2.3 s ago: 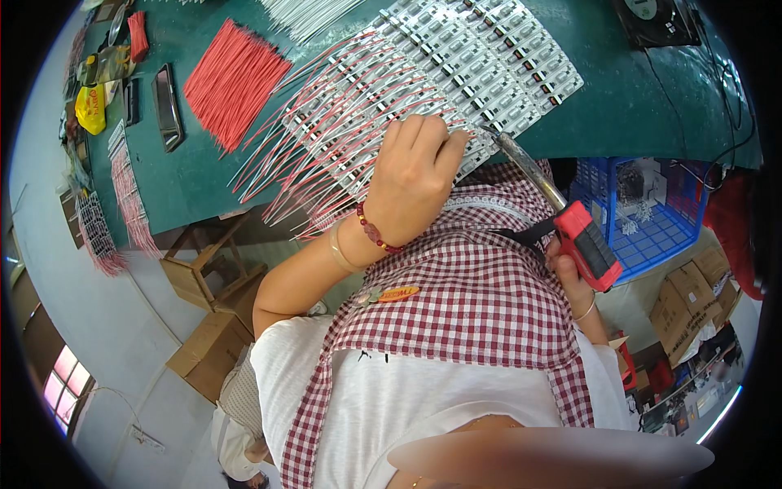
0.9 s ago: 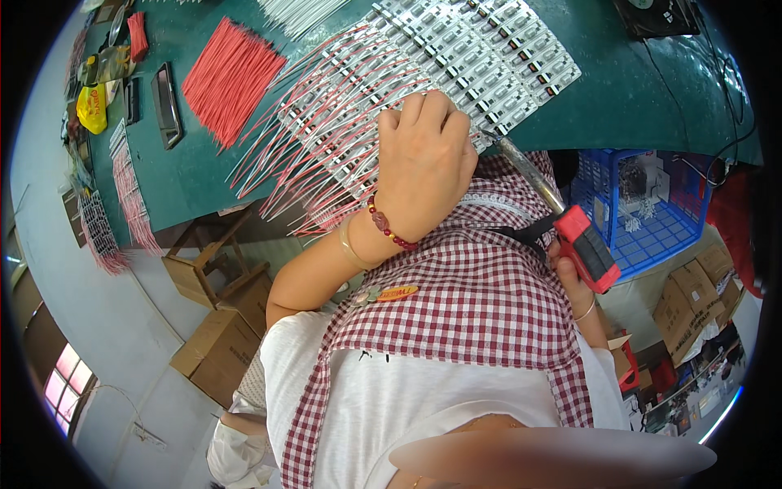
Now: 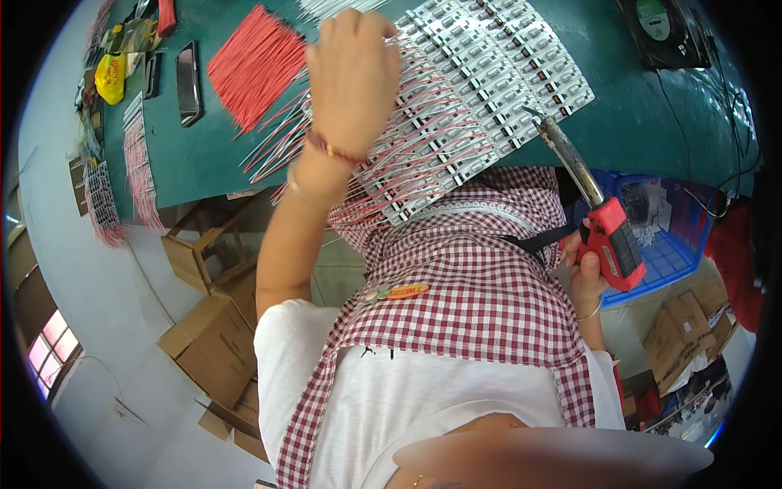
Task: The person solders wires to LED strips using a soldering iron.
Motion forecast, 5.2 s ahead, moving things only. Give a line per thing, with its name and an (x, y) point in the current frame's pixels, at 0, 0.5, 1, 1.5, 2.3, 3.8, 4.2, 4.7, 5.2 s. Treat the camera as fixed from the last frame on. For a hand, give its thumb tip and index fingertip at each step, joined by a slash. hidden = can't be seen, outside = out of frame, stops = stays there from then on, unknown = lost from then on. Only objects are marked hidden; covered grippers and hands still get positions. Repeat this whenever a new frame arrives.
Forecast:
red soldering gun: (606, 224) (605, 222) (606, 215) (586, 241) (578, 238) (659, 148) (666, 144) (664, 142) (660, 139)
single red wire: hidden (391, 36) (255, 75) (386, 151) (384, 151) hidden hidden hidden hidden
left hand: (401, 53)/(391, 41) (382, 29)/(369, 29) (249, 86)/(246, 85) (477, 145)/(475, 142) (476, 145)/(475, 139) outside outside outside outside
right hand: (584, 261)/(580, 218) (585, 257)/(576, 223) (586, 250)/(580, 214) (565, 272)/(566, 237) (559, 262)/(553, 254) (658, 168)/(625, 137) (665, 167)/(633, 133) (665, 164)/(630, 131) (659, 161)/(623, 129)

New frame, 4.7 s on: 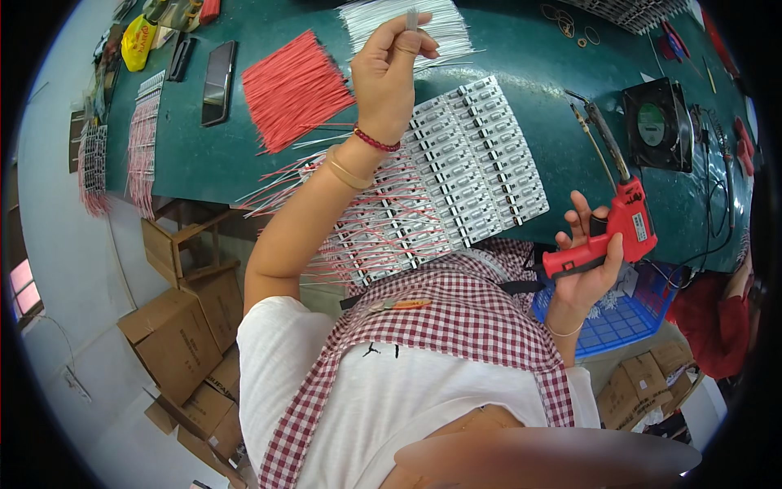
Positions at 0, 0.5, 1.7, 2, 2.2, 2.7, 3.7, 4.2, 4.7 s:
red soldering gun: (624, 219) (621, 217) (616, 212) (614, 213) (616, 215) (577, 191) (566, 200) (554, 209) (556, 215)
bunch of white wires: (412, 24) (444, 62) (409, 36) (419, 45) (417, 47) (355, 118) (364, 132) (367, 137) (368, 142)
left hand: (412, 30)/(425, 18) (446, 60)/(443, 54) (421, 41)/(431, 41) (424, 50)/(438, 39) (418, 52)/(434, 46) (428, 115)/(446, 106) (434, 126)/(451, 114) (442, 139)/(451, 127) (438, 137)/(456, 125)
right hand: (622, 236)/(598, 209) (617, 233)/(593, 207) (613, 227)/(588, 205) (610, 227)/(586, 205) (612, 228)/(589, 206) (567, 215)/(551, 197) (545, 231)/(548, 211) (534, 242)/(533, 235) (534, 246)/(532, 252)

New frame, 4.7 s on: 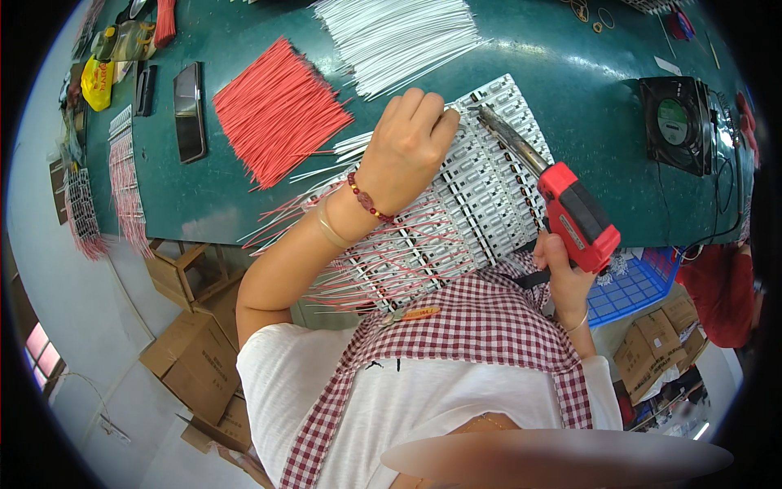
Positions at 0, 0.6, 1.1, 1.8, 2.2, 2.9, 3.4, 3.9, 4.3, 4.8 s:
red soldering gun: (566, 200) (586, 212) (566, 211) (577, 214) (573, 221) (565, 226) (557, 223) (576, 225) (568, 228) (567, 233)
bunch of white wires: (358, 145) (356, 144) (362, 148) (364, 149) (366, 165) (370, 161) (370, 159) (368, 159) (375, 168) (375, 169)
left hand: (435, 131)/(453, 115) (438, 129)/(447, 115) (446, 141)/(457, 124) (448, 136)/(463, 123) (451, 149)/(467, 134) (451, 149)/(468, 132) (452, 149)/(467, 131) (450, 146)/(465, 129) (457, 158)/(476, 140) (454, 157)/(473, 139)
right hand: (546, 235)/(544, 240) (564, 244)/(562, 210) (542, 243)/(542, 241) (555, 244)/(555, 217) (554, 253)/(553, 221) (542, 254)/(545, 230) (534, 254)/(535, 239) (551, 256)/(555, 221) (548, 256)/(548, 231) (541, 260)/(547, 235)

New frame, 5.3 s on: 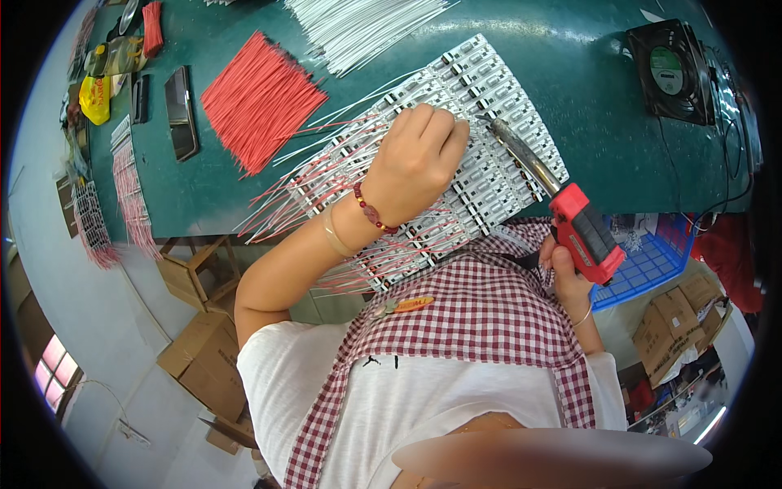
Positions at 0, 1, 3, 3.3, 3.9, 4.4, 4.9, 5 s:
red soldering gun: (575, 218) (575, 224) (565, 235) (568, 237) (575, 237) (569, 239) stops
bunch of white wires: (362, 164) (369, 170) (381, 177) (382, 177) (385, 170) (385, 178) stops
left hand: (445, 146)/(465, 123) (453, 153)/(471, 131) (460, 170)/(478, 148) stops
right hand: (551, 248)/(553, 219) (555, 254)/(553, 223) (542, 262)/(541, 250) (539, 264)/(541, 254) (549, 265)/(545, 255) (545, 266)/(546, 240) (547, 264)/(543, 247) (546, 265)/(543, 245)

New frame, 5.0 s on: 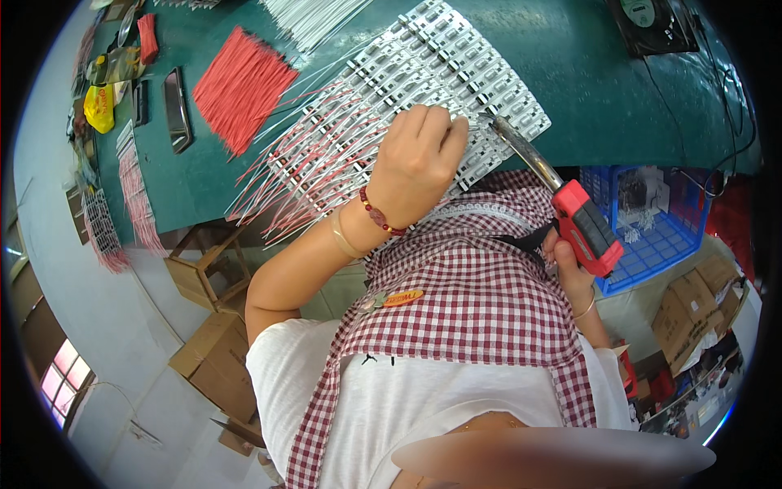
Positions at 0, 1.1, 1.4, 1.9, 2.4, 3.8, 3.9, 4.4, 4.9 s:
red soldering gun: (575, 213) (582, 223) (573, 224) (572, 226) (584, 227) (579, 232) stops
bunch of white wires: (367, 158) (373, 166) (374, 167) (374, 165) (371, 157) (381, 164) (381, 164) (389, 169) (391, 167)
left hand: (446, 140)/(463, 122) (454, 151)/(473, 131) (451, 151)/(473, 130) (452, 147)/(470, 130) (451, 145)/(466, 129) (464, 156)/(465, 147) (464, 155)/(464, 148) (467, 158)/(483, 145) (469, 160)/(476, 148)
right hand: (554, 245)/(549, 223) (549, 253)/(550, 238) (547, 252)/(551, 239) (546, 253)/(549, 241) (553, 256)/(553, 247) (550, 260)/(551, 247) stops

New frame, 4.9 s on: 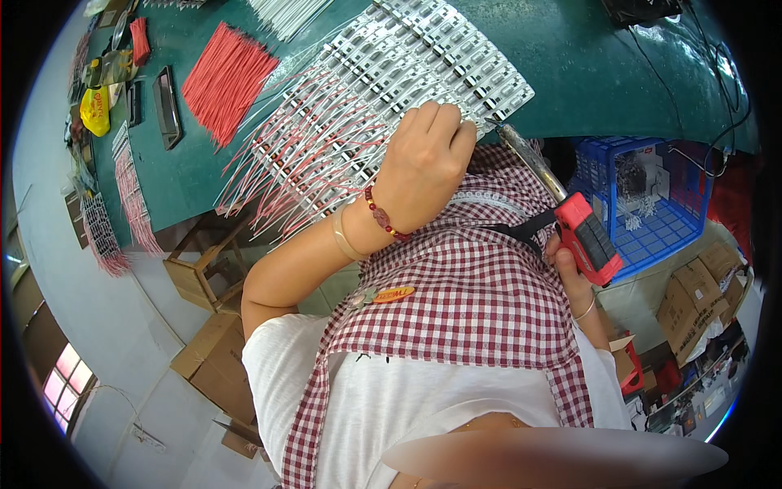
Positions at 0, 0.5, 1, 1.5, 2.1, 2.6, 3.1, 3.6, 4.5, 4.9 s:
red soldering gun: (577, 224) (617, 202) (623, 175) (630, 155) (629, 146) (634, 143) (593, 103) (538, 84) (548, 100) (559, 97)
bunch of red wires: hidden hidden hidden (224, 60) (203, 92) (225, 55) (271, 85) (275, 97) (281, 102) (272, 92)
left hand: (457, 146)/(464, 134) (353, 0)/(344, 1) (244, 42)/(236, 44) (229, 60)/(224, 59) (174, 92)/(182, 66) (215, 69)/(227, 52) (352, 54)/(369, 29) (360, 52)/(360, 37) (367, 54)/(369, 37) (363, 49)/(360, 37)
right hand: (550, 251)/(552, 239) (592, 231)/(585, 192) (602, 206)/(586, 165) (613, 186)/(591, 141) (614, 178)/(591, 135) (627, 174)/(595, 132) (581, 139)/(559, 107) (523, 132)/(523, 126) (530, 147)/(528, 130) (542, 144)/(533, 114)

